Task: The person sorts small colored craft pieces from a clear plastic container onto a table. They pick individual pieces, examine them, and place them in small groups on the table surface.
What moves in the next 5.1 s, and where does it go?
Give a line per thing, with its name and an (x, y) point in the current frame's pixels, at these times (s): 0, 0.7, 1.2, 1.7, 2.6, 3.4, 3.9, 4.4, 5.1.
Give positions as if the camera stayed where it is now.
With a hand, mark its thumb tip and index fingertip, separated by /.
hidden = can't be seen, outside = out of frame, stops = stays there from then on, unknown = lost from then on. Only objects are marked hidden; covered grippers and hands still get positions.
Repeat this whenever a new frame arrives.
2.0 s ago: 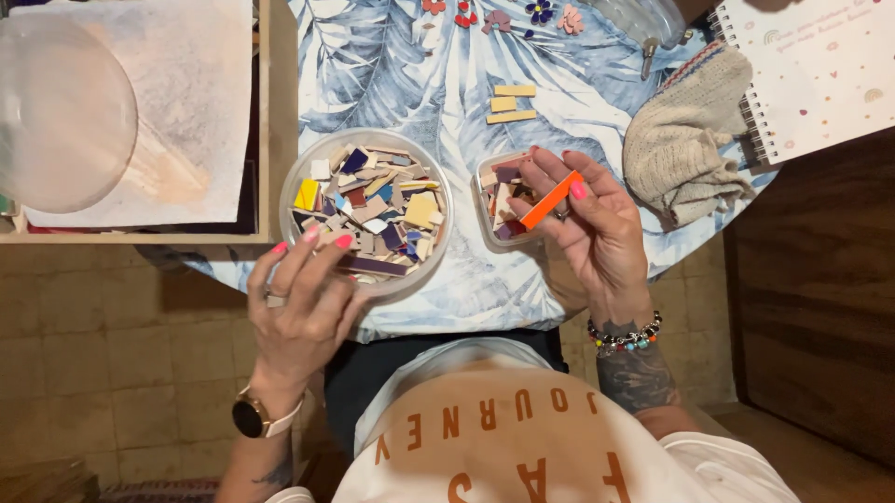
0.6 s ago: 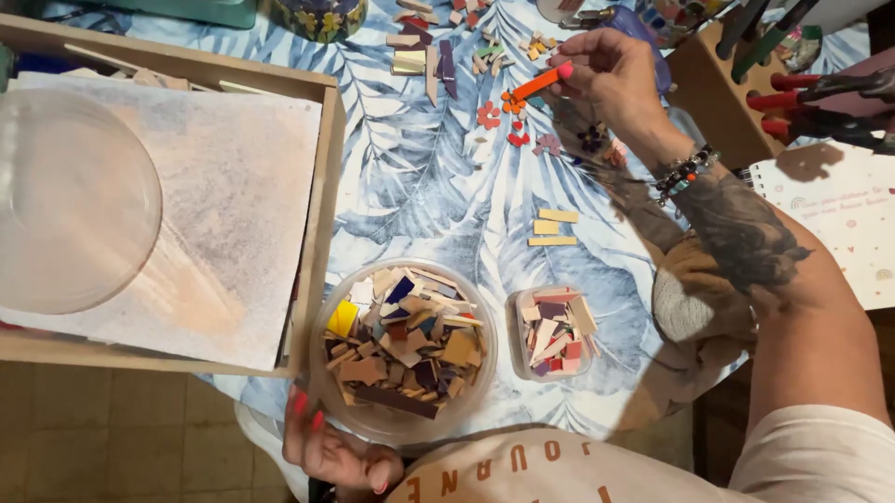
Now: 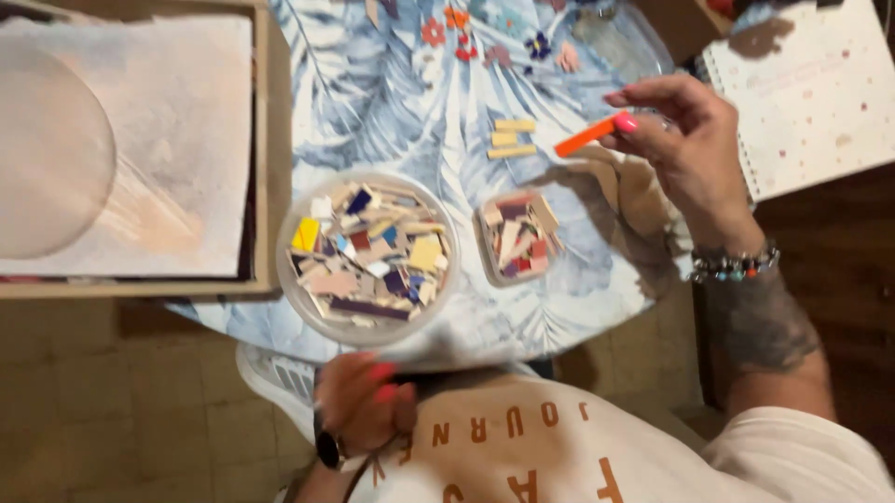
small square clear plastic container of tile pieces: (516, 236) (520, 241) (522, 248) (525, 245) (375, 331) (369, 311) stops
ochre rectangular tile: hidden hidden hidden hidden (336, 314) (341, 300) (352, 287) (496, 179) (489, 207)
wide dark purple tile: hidden hidden hidden hidden (346, 359) (338, 343) stops
left hand: (406, 395)/(387, 405) (524, 327)/(507, 282) (558, 373)/(572, 344) (475, 463)/(500, 429) (385, 383)/(308, 314) (382, 363)/(301, 300) (391, 367)/(308, 301) (380, 361)/(307, 291) (382, 362)/(304, 297)
right hand: (618, 119)/(624, 96) (555, 233)/(564, 216) (534, 253)/(539, 211) (521, 289)/(549, 195) (413, 401)/(306, 304) (354, 298)/(351, 287) (367, 282)/(358, 263) (508, 184)/(503, 162) (633, 112)/(663, 100)

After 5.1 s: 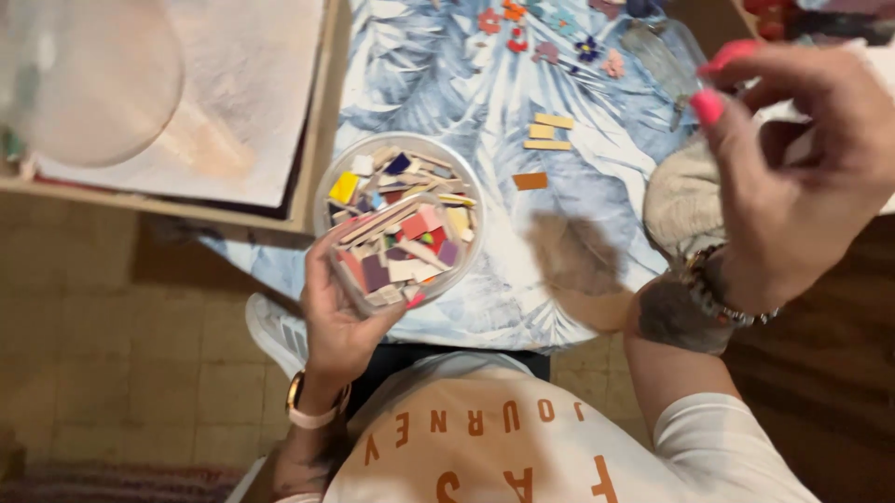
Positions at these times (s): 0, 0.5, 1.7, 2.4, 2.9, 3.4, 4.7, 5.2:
small square clear plastic container of tile pieces: (397, 256) (397, 254) (394, 255) (384, 258) (377, 264) (384, 263) (394, 258) (393, 258)
red tile strip: hidden hidden hidden hidden hidden hidden (376, 229) (411, 162)
right hand: (698, 71)/(729, 60) (444, 229)/(427, 208) (466, 194)/(455, 170) (393, 264)/(386, 239) (380, 284)/(360, 254) (390, 237)/(368, 220) (419, 209)/(403, 196) (447, 150)/(443, 140)

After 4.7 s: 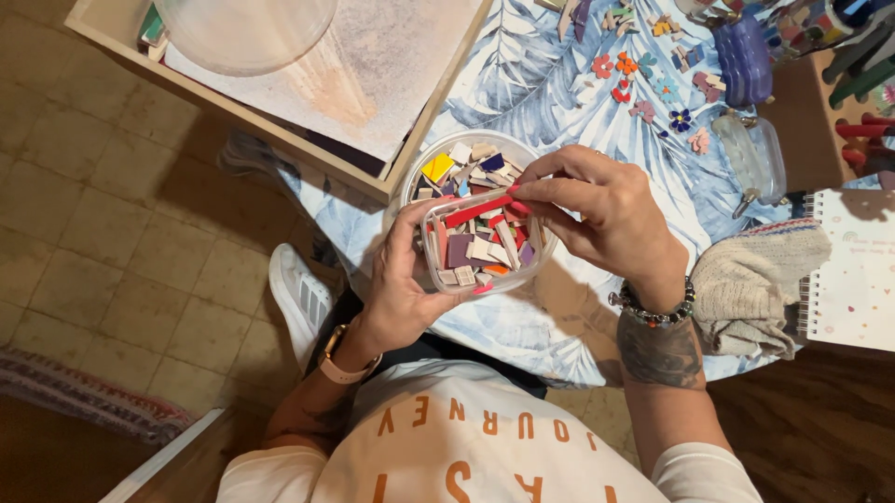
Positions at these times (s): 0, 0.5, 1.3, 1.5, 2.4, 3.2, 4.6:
small square clear plastic container of tile pieces: (482, 243) (482, 243) (480, 245) (482, 245) (479, 246) (458, 236) (390, 280)
red tile strip: (478, 211) (530, 161) hidden hidden hidden hidden hidden
long mauve tile strip: hidden hidden (479, 197) (496, 194) (610, 152) (657, 124) (646, 136)
wide dark purple tile: (459, 250) (458, 251) (457, 252) (458, 252) (457, 253) (434, 248) (366, 290)
left hand: (485, 289)/(439, 200) (484, 291)/(438, 201) (480, 290)/(441, 199) (481, 291)/(442, 200) (486, 292)/(443, 203) (474, 279)/(427, 202) (364, 286)/(357, 254)
right hand: (527, 204)/(514, 189) (568, 160)/(569, 151) (525, 186)/(518, 182) (538, 193)/(540, 192) (657, 153)/(669, 134) (685, 133)/(683, 125) (688, 197)/(693, 185)

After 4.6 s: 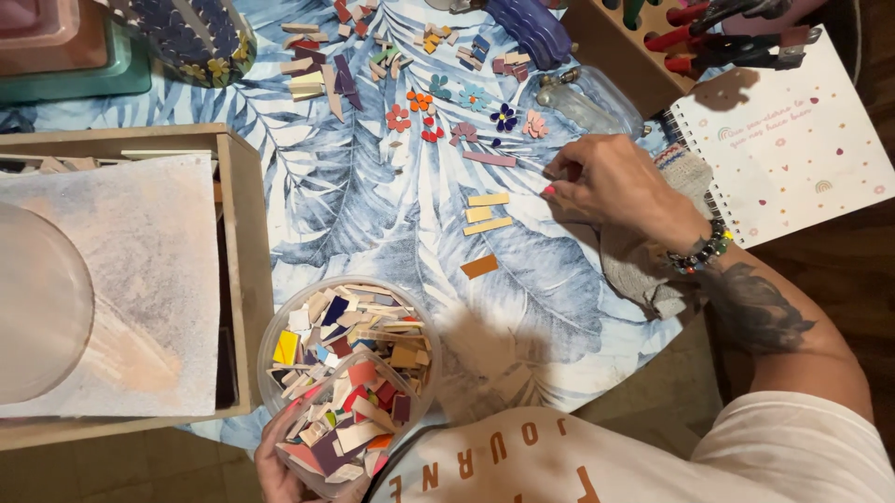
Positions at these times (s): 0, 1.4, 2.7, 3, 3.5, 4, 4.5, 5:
small square clear plastic container of tile pieces: (347, 423) hidden (352, 392) (349, 425) (357, 443) (361, 448) (348, 471) (361, 447)
long mauve tile strip: (489, 158) (476, 153) (477, 153) (466, 175) (372, 340) hidden hidden hidden
wide dark purple tile: (329, 451) hidden hidden hidden (338, 468) stops
right hand: (561, 194)/(559, 179) (504, 163)/(506, 152) (503, 156)/(506, 149) (493, 184)/(501, 169) (409, 332)/(407, 326) (367, 399)/(354, 398) (303, 498)/(312, 477) (287, 445)/(316, 438)

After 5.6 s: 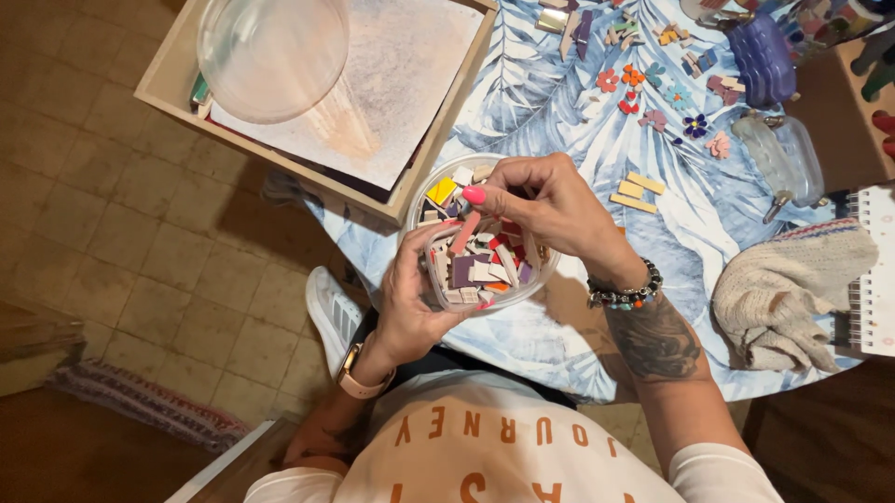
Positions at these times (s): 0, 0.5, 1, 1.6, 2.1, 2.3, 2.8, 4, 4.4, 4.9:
small square clear plastic container of tile pieces: (482, 261) (483, 260) (480, 259) (480, 256) (477, 255) (477, 256) (478, 255) (477, 262) (453, 266) (452, 269)
salmon pink tile strip: (466, 232) (471, 227) (684, 92) (621, 97) (618, 97) (619, 96) (620, 94) (579, 155) stops
right hand: (466, 200)/(481, 220) (471, 195)/(482, 216) (714, 56)/(700, 82) (648, 67)/(634, 104) (645, 69)/(632, 108) (645, 70)/(630, 107) (645, 63)/(630, 95) (514, 230)/(507, 216) (467, 268)/(454, 245) (459, 270)/(459, 258)

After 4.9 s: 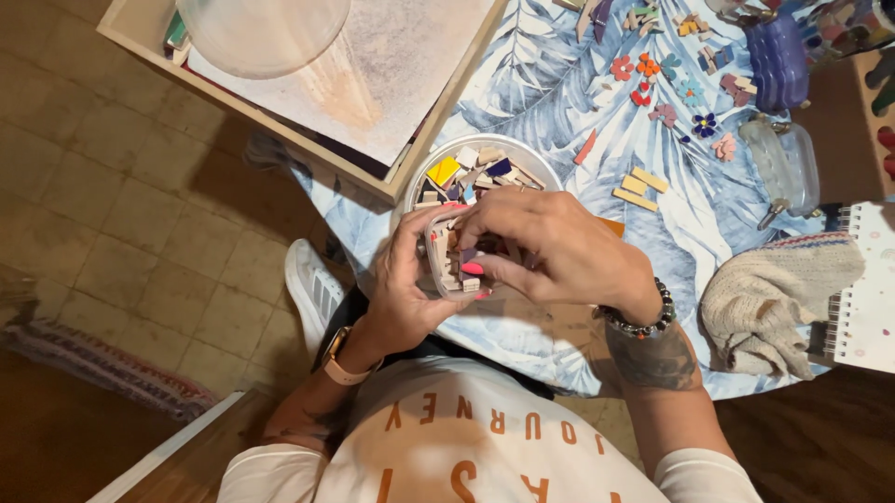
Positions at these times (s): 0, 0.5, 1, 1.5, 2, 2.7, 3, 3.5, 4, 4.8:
small square clear plastic container of tile pieces: (456, 258) (479, 258) (482, 255) (475, 260) (479, 251) (478, 246) (472, 245) (471, 245) (473, 245) (474, 253)
wide dark purple tile: (470, 257) (473, 232) (479, 209) (479, 208) (549, 151) (716, 129) (689, 149) (675, 157) (655, 156) (539, 200)
right hand: (467, 262)/(467, 249) (474, 207)/(482, 185) (478, 171)/(493, 148) (476, 189)/(481, 167) (565, 119)/(572, 117) (754, 131)/(754, 143) (712, 162)/(721, 175) (701, 171)/(718, 179) (689, 167)/(707, 173) (559, 193)/(569, 173)

